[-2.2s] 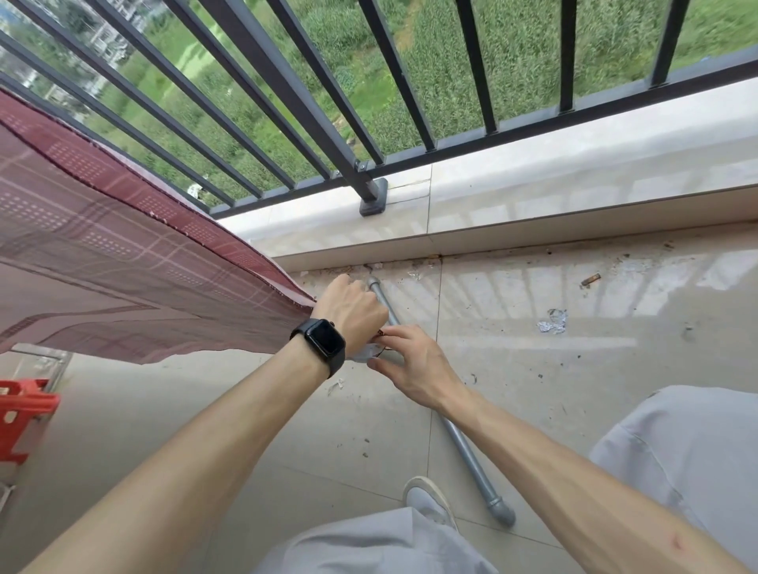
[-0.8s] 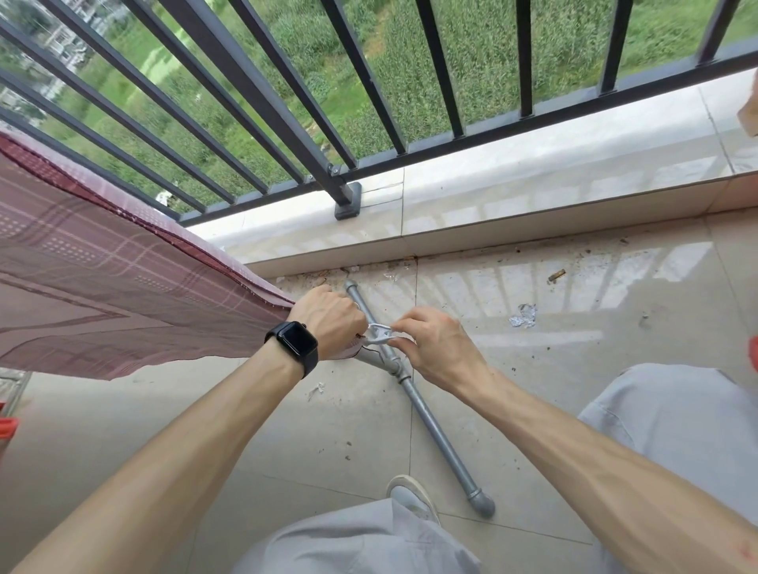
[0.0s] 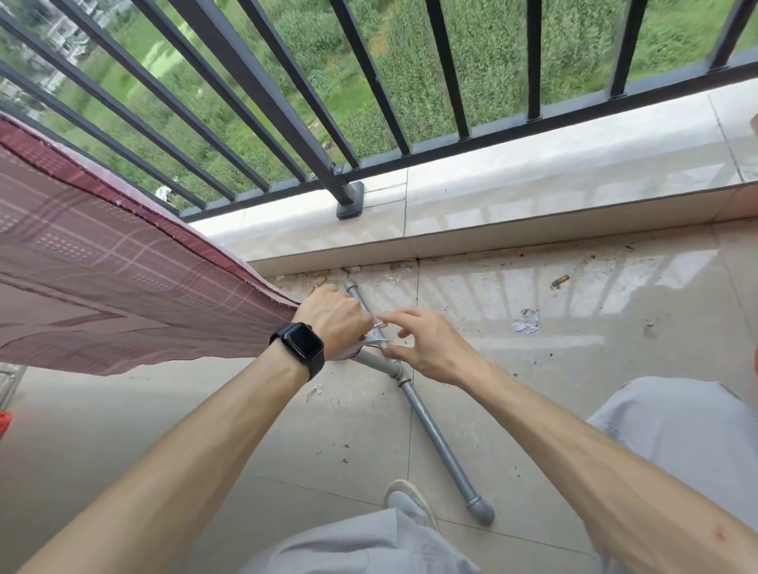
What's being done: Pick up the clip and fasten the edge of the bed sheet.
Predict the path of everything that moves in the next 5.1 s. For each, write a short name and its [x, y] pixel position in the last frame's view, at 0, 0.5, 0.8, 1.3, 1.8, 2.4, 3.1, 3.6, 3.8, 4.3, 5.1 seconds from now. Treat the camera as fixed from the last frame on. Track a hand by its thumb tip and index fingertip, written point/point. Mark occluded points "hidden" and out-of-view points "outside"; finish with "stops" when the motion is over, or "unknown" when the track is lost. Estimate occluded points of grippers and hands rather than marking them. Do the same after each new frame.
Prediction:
light gray plastic clip: [374, 336] [313, 301] hidden hidden hidden hidden hidden hidden hidden hidden hidden
pink patterned bed sheet: [104, 272] [84, 178] stops
left hand: [360, 321]/[352, 326] [441, 241]/[441, 219] [481, 11]/[492, 17] unknown
right hand: [383, 349]/[379, 318] [466, 250]/[462, 232] outside unknown

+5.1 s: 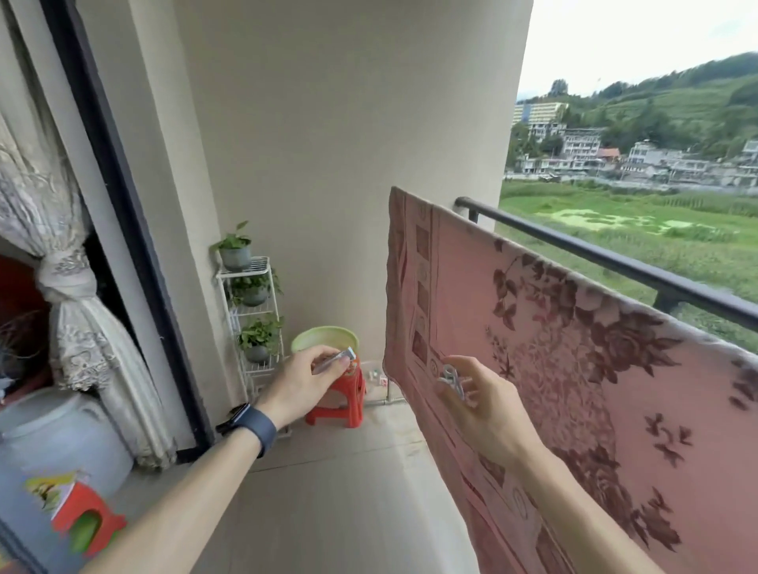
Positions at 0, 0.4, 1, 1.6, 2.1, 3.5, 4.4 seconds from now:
light gray plastic clip: [335, 360] [324, 265] [344, 229] [372, 193] [383, 185] [385, 191] [383, 195]
light gray plastic clip: [451, 380] [394, 265] [376, 233] [385, 183] [397, 183] [392, 175] [388, 191]
pink patterned bed sheet: [568, 379] [568, 379] [568, 379] [568, 379] [379, 205] [381, 210] [380, 213]
left hand: [349, 356]/[346, 360] [334, 264]/[330, 267] [349, 229]/[347, 232] [381, 194]/[380, 198] [392, 190]/[387, 189] [393, 193]/[388, 195] [390, 195]/[389, 195]
right hand: [440, 383]/[442, 361] [385, 265]/[389, 254] [369, 233]/[373, 227] [381, 183]/[383, 177] [390, 185]/[397, 187] [386, 173]/[392, 171] [385, 190]/[383, 189]

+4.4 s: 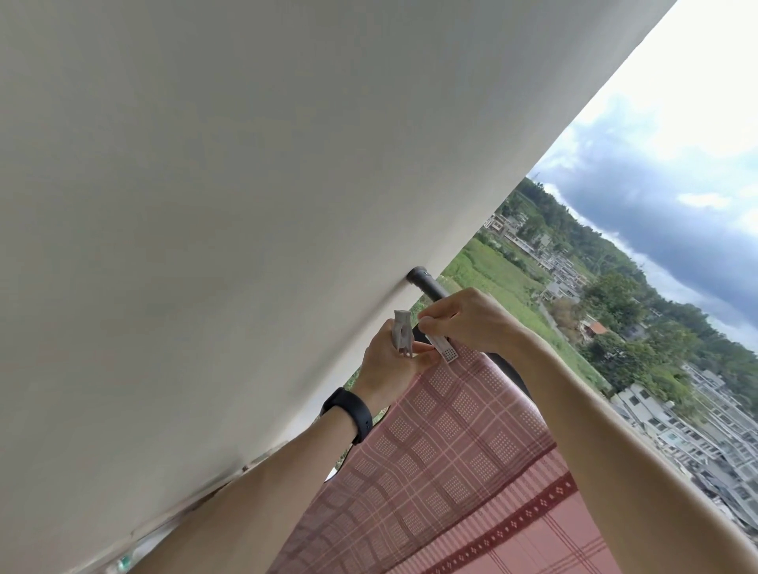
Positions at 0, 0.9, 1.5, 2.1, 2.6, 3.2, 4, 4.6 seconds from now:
light gray plastic clip: [403, 333] [321, 446] [292, 509] [314, 565] [344, 573] [334, 556] [294, 501] [290, 471]
light gray plastic clip: [441, 343] [432, 370] stops
pink patterned bed sheet: [456, 479] [466, 521] [466, 521] outside outside outside outside [394, 553]
left hand: [440, 355]/[418, 335] [333, 459]/[329, 444] [284, 510]/[289, 507] [316, 556]/[318, 546] [343, 565]/[343, 547] [346, 563]/[344, 536] [306, 507]/[318, 496] [308, 465]/[311, 463]
right hand: [418, 323]/[417, 322] [338, 453]/[334, 448] [342, 498]/[354, 450] [327, 481]/[364, 475] [346, 524]/[348, 528] [359, 519]/[368, 495] [351, 497]/[345, 489] [325, 469]/[329, 459]

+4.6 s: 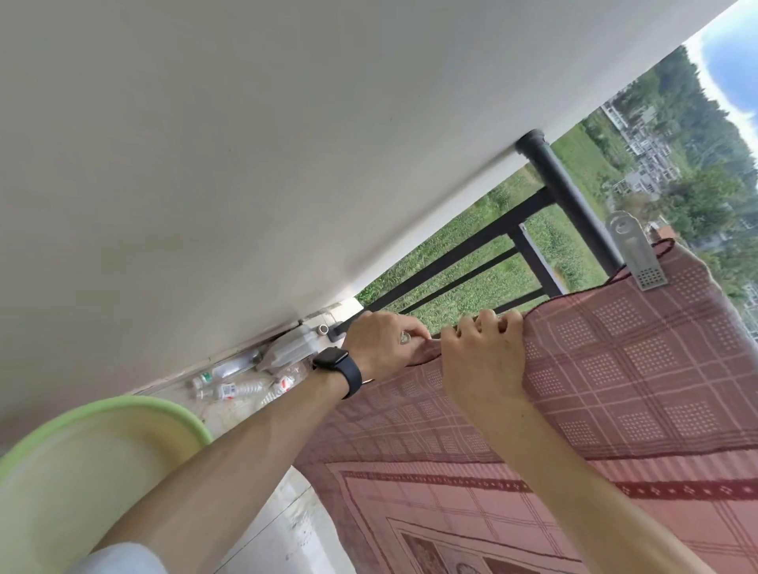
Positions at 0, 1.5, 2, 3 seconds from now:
light gray plastic clip: [406, 337] [339, 372] [363, 372] [371, 387]
pink patterned bed sheet: [551, 444] [478, 437] [440, 452] [436, 463]
left hand: [427, 335]/[428, 334] [349, 346]/[358, 355] [356, 358]/[355, 347] [360, 373]/[365, 365]
right hand: [453, 344]/[452, 335] [420, 383]/[416, 381] [406, 385]/[406, 380] [392, 388]/[393, 386]

